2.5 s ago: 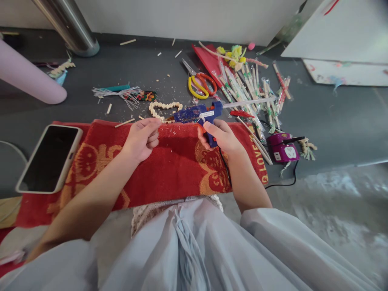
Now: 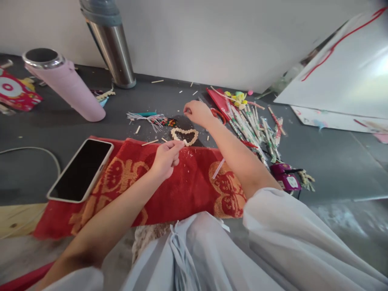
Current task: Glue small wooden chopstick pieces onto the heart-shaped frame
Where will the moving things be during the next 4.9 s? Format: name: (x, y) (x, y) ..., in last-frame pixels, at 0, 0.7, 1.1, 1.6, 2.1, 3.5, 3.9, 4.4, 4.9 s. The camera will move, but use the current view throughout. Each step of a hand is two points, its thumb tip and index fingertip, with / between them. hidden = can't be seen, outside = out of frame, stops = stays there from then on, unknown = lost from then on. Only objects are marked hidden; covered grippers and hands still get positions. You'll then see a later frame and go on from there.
small cluster of glued wooden chopstick pieces: (185, 142) (184, 142) (188, 144) (193, 148) (195, 149) (195, 150) (196, 149) (195, 153) (196, 153)
tiny wooden chopstick piece: hidden hidden (186, 131) (196, 145) (195, 146) (197, 149) (198, 150) hidden hidden
left hand: (188, 143)/(181, 146) (189, 143)/(182, 147) (190, 145)/(184, 149) (197, 152)/(190, 151) (201, 151)/(191, 152) (198, 150)/(191, 152) (198, 150)/(191, 153) (197, 152)/(191, 155) (201, 151)/(193, 156)
right hand: (186, 113)/(184, 114) (181, 112)/(180, 113) (187, 131)/(186, 128) (196, 149)/(200, 145) (200, 149)/(196, 146) (199, 151)/(207, 149) (198, 151)/(207, 149) (197, 154)/(192, 149) (197, 156)/(193, 153)

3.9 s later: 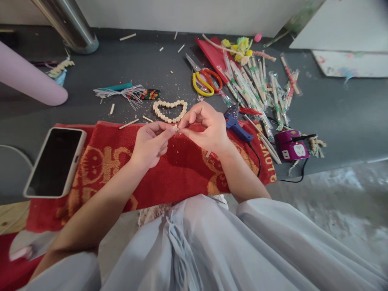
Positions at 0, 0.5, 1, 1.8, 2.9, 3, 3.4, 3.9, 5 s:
small cluster of glued wooden chopstick pieces: (176, 127) (177, 131) (178, 132) (176, 128) (176, 128) (176, 127) (176, 128) (177, 131) (178, 137)
left hand: (180, 127)/(171, 132) (180, 130)/(172, 134) (183, 129)/(174, 135) (179, 128)/(171, 135) (180, 131)/(173, 133) (178, 130)/(173, 131) (178, 128)/(173, 132) (181, 128)/(175, 136) (186, 135)/(175, 140)
right hand: (178, 129)/(189, 125) (177, 133)/(173, 127) (178, 135)/(174, 132) (176, 133)/(173, 129) (175, 133)/(174, 131) (175, 132)/(173, 129) (177, 129)/(173, 129) (175, 133)/(177, 132) (176, 138)/(181, 139)

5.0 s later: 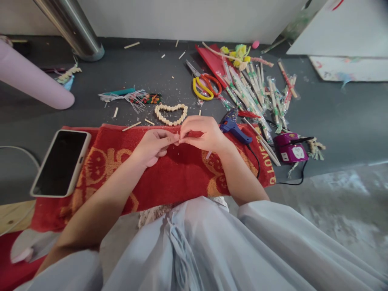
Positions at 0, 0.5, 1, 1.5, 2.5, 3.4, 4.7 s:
blue hot glue gun: (231, 125) (231, 125) (231, 125) (231, 125) (231, 125) (231, 125) (259, 108)
small cluster of glued wooden chopstick pieces: (178, 139) (171, 128) (158, 119) (162, 121) (170, 125) (166, 120) (168, 122)
left hand: (186, 138)/(176, 142) (171, 127)/(169, 133) (159, 116)/(157, 122) (163, 120)/(159, 124) (172, 126)/(166, 129) (167, 118)/(163, 124) (167, 125)/(164, 128)
right hand: (176, 140)/(181, 141) (180, 130)/(185, 133) (190, 118)/(194, 124) (196, 113)/(196, 119) (186, 115)/(192, 129) (261, 123)/(254, 129) (253, 109)/(249, 114)

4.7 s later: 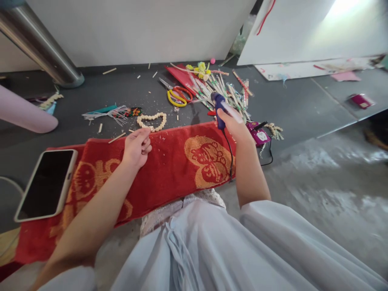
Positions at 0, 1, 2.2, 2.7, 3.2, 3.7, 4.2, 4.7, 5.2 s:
blue hot glue gun: (221, 107) (199, 114) (181, 122) (182, 122) (182, 121) (201, 112) (198, 123) (194, 122) (194, 122)
right hand: (216, 108)/(216, 113) (200, 119)/(197, 132) (182, 129)/(183, 142) (182, 129)/(184, 142) (182, 129)/(183, 141) (197, 120)/(200, 127) (204, 131)/(206, 122) (156, 97)/(156, 98) (151, 94)/(152, 96)

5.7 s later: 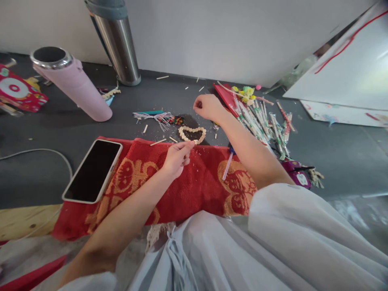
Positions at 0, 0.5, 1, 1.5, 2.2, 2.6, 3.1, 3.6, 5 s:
small cluster of glued wooden chopstick pieces: (195, 142) (196, 140) (198, 142) (199, 144) (201, 145) (204, 151) stops
tiny wooden chopstick piece: (195, 107) (213, 143) (210, 145) (208, 146) (210, 147) hidden hidden hidden hidden
left hand: (198, 142)/(193, 148) (196, 141)/(192, 148) (196, 142)/(195, 147) (197, 144)/(196, 148) (205, 147)/(196, 149) (209, 151)/(200, 152) (203, 150)/(202, 150) stops
right hand: (197, 108)/(194, 110) (209, 143)/(207, 141) (203, 142)/(201, 143) (201, 145)/(201, 146) (202, 146)/(203, 148) (205, 154)/(202, 150) (206, 152)/(204, 150) (206, 152)/(203, 150) (205, 153)/(200, 148)

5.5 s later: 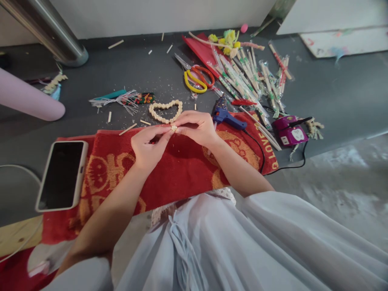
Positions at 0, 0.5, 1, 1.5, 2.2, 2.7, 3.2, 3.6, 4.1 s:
left hand: (171, 131)/(172, 131) (171, 129)/(171, 127) (171, 131)/(171, 124) (172, 130)/(172, 127) (171, 130)/(172, 132) (171, 130)/(169, 133) (145, 117)/(147, 124) (121, 104)/(124, 127) (164, 124)/(161, 120)
right hand: (173, 131)/(170, 129) (176, 125)/(171, 122) (178, 120)/(171, 126) (174, 125)/(170, 131) (174, 128)/(171, 132) (173, 127)/(172, 133) (172, 130)/(170, 135) stops

